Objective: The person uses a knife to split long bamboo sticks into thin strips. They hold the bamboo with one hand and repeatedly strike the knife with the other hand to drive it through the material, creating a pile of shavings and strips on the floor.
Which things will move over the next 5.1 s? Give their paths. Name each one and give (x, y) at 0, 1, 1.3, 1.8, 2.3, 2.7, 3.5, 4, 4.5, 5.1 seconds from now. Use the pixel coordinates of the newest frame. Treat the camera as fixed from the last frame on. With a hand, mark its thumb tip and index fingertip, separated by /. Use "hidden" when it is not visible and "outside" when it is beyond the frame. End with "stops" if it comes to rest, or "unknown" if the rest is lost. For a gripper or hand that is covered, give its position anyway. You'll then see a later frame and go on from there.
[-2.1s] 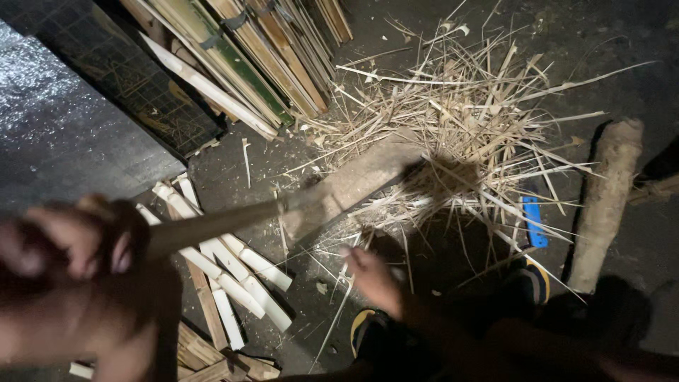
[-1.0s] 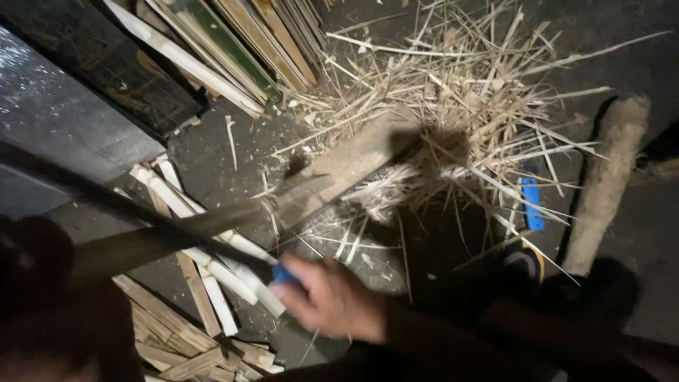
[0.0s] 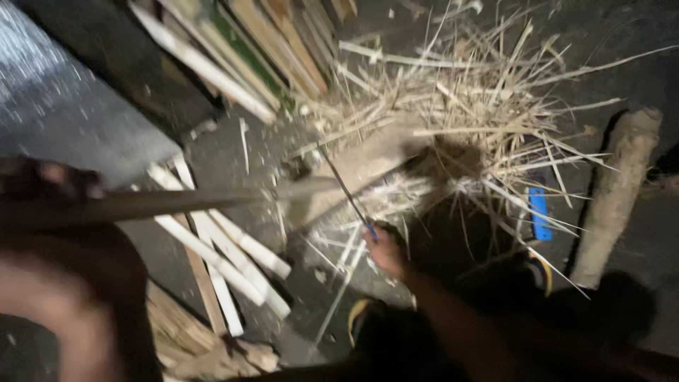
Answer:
long knife with blue handle: (348, 194) (351, 192) (306, 232) (246, 194) (349, 191) (292, 222) (361, 191) (351, 194) (306, 232) (362, 183)
yellow-green bamboo slat: (170, 204) (210, 214) (196, 203) (183, 192) (196, 197) (192, 182) (196, 188) (197, 187) (186, 178) (138, 115)
left hand: outside/(62, 251) outside/(44, 266) outside/(75, 263) (17, 210)/(68, 221) (8, 203)/(68, 222) (14, 172)/(67, 195) (11, 164)/(62, 181) (33, 184)/(88, 193) (11, 175)/(65, 179) (265, 135)/(263, 136)
right hand: (364, 226)/(363, 225) (360, 236)/(359, 243) (338, 258)/(339, 263) (329, 269)/(335, 278) (362, 253)/(365, 268) (323, 252)/(331, 263) (375, 223)/(380, 239) (352, 243)/(355, 254) (333, 253)/(335, 258) (379, 219)/(383, 238)

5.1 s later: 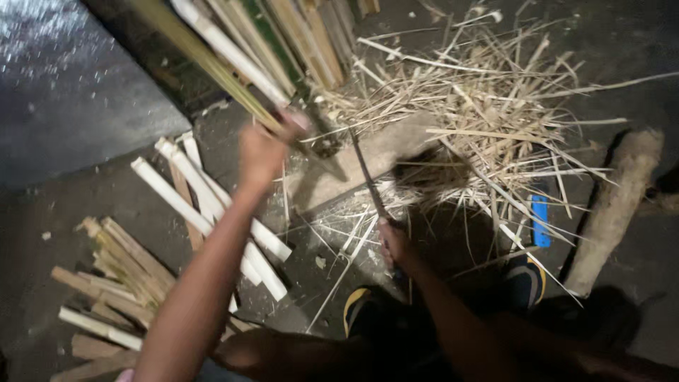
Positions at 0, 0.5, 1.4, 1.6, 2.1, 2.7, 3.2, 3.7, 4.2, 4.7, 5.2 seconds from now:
long knife with blue handle: (370, 186) (374, 191) (375, 197) (377, 197) (426, 192) (307, 118) (372, 192) (212, 216) (347, 205) (386, 186) (379, 183)
yellow-green bamboo slat: (228, 83) (123, 284) (117, 294) (117, 294) (117, 294) (117, 294) hidden hidden hidden hidden hidden
pale bamboo slat with tan back: (249, 255) (249, 255) (177, 224) (73, 252) (131, 109) (260, 156) (277, 201) (291, 218) (276, 215) (256, 197) (272, 208)
left hand: (291, 126)/(288, 128) (185, 325)/(190, 344) (218, 250)/(214, 262) (180, 243)/(187, 256) (183, 76)/(206, 92) (155, 97)/(155, 108) (156, 178)/(136, 186) (160, 221)/(134, 225) (169, 224)/(150, 225) (181, 216)/(164, 214) (195, 221)/(180, 216)
right hand: (384, 223)/(385, 242) (400, 235)/(403, 256) (393, 241)/(396, 261) (400, 241)/(404, 263) (422, 246)/(421, 243) (365, 230)/(371, 220) (382, 233)/(386, 231) (360, 288)/(374, 280) (370, 239)/(375, 238) (393, 213)/(397, 215) (391, 223)/(399, 216)

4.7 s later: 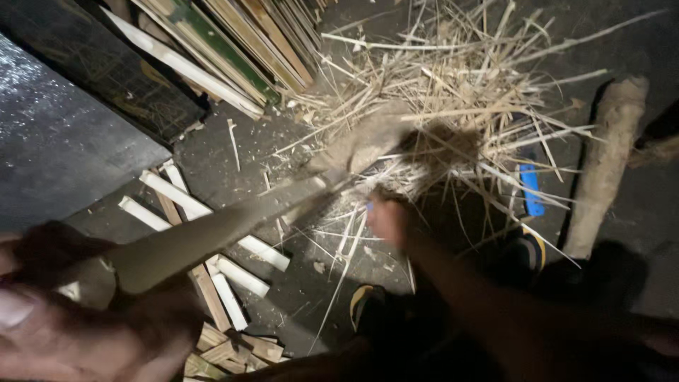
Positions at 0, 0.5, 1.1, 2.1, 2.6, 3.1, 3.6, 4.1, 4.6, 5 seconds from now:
long knife with blue handle: (352, 186) (346, 184) (264, 305) (327, 188) (354, 193) (305, 259) (338, 181) (322, 209) (289, 224) (340, 181)
pale bamboo slat with tan back: (202, 236) (214, 245) (262, 269) (199, 248) (176, 228) (240, 255) (214, 226) (193, 228) (175, 232) (169, 224)
left hand: (92, 287)/(85, 285) (113, 287)/(106, 281) (152, 303)/(126, 297) (53, 285)/(107, 266) outside/(46, 274) (93, 335)/(158, 322) (25, 301)/(65, 308) (38, 308)/(53, 313) (51, 306)/(53, 292) (48, 305)/(26, 280)
right hand: (363, 211)/(369, 211) (364, 220)/(371, 212) (336, 272)/(336, 252) (359, 219)/(363, 213) (377, 225)/(375, 225) (325, 291)/(332, 303) (343, 213)/(344, 230) (334, 221)/(341, 232) (304, 247)/(307, 252) (365, 208)/(366, 215)

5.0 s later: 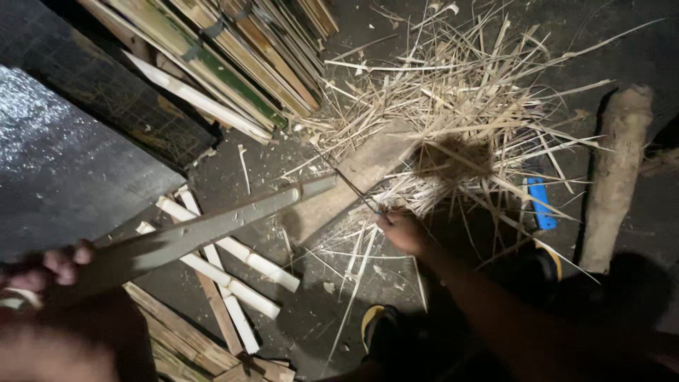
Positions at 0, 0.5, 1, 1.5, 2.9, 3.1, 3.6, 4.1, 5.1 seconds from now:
long knife with blue handle: (355, 190) (180, 223) (336, 211) (358, 210) (309, 199) (224, 193) (351, 207) (403, 205) (206, 221)
pale bamboo slat with tan back: (180, 238) (224, 230) (210, 227) (204, 219) (182, 224) (169, 221) (183, 201) (278, 284) (202, 237)
left hand: (63, 317)/(45, 292) (142, 263)/(67, 265) (119, 263)/(70, 258) (101, 257)/(73, 249) (85, 220)/(41, 230) (73, 224)/(53, 226) (41, 229)/(80, 215) (326, 233)/(330, 244) (26, 277)/(70, 258)
right hand: (379, 218)/(381, 225) (333, 303)/(339, 315) (356, 239)/(363, 258) (373, 235)/(385, 248) (341, 243)/(339, 246) (344, 266)/(347, 264) (370, 229)/(374, 239) (418, 236)/(416, 239) (308, 286)/(318, 294)

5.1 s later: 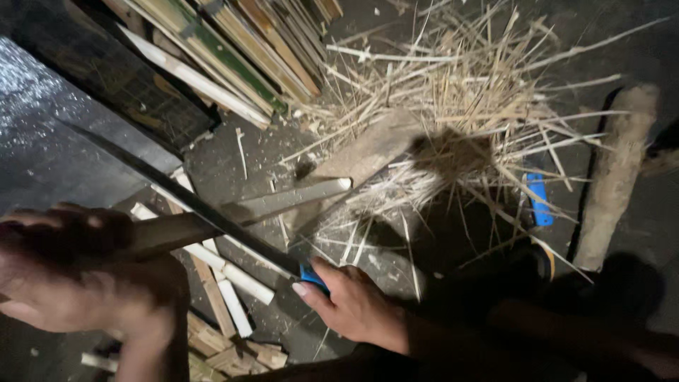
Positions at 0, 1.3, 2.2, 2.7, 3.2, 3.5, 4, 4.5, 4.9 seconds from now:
long knife with blue handle: (202, 210) (338, 207) (338, 187) (212, 223) (313, 203) (306, 201) (354, 197) (345, 200) (348, 190)
pale bamboo slat with tan back: (196, 225) (209, 227) (204, 222) (218, 223) (207, 215) (200, 211) (148, 228) (178, 222) (184, 202)
left hand: (15, 263)/(60, 244) (42, 270)/(71, 252) (24, 275)/(54, 261) (24, 252)/(57, 238) unknown
right hand: (304, 276)/(315, 284) (350, 227)/(355, 232) (351, 216)/(356, 225) (311, 254)/(321, 265) (326, 228)/(331, 226) (342, 226)/(348, 232) (375, 238)/(380, 252) (352, 234)/(365, 257) (372, 222)/(384, 237)

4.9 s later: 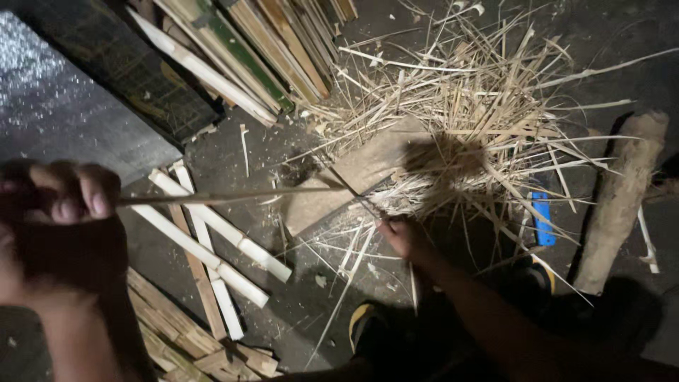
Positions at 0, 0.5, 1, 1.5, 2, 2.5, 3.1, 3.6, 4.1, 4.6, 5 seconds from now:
long knife with blue handle: (352, 191) (357, 193) (356, 195) (271, 207) (353, 194) (337, 211) (359, 191) (350, 194) (368, 190) (366, 187) (354, 210)
pale bamboo slat with tan back: (196, 199) (197, 198) (182, 239) (204, 249) (192, 234) (188, 223) (138, 174) (109, 288) (115, 315) stops
white bamboo slat: (221, 225) (221, 225) (221, 225) (221, 225) (221, 225) (221, 225) (221, 225) (221, 225) (221, 225) (0, 197) outside
left hand: (19, 181)/(65, 192) (51, 189)/(96, 204) (29, 263)/(47, 245) (45, 291)/(63, 284) (1, 281)/(40, 276) (2, 270)/(54, 271) (244, 177)/(209, 172) (148, 275)/(158, 276) (236, 242)/(228, 243) (236, 227)/(215, 224) (116, 165)/(129, 157)
right hand: (374, 226)/(385, 241) (367, 227)/(368, 241) (372, 231)/(373, 244) (321, 278)/(327, 299) (364, 227)/(374, 246) (354, 243)/(360, 255) (376, 230)/(379, 245) (381, 240)/(386, 256) (392, 240)/(401, 255) (389, 239)/(392, 248) (376, 266)/(380, 261)

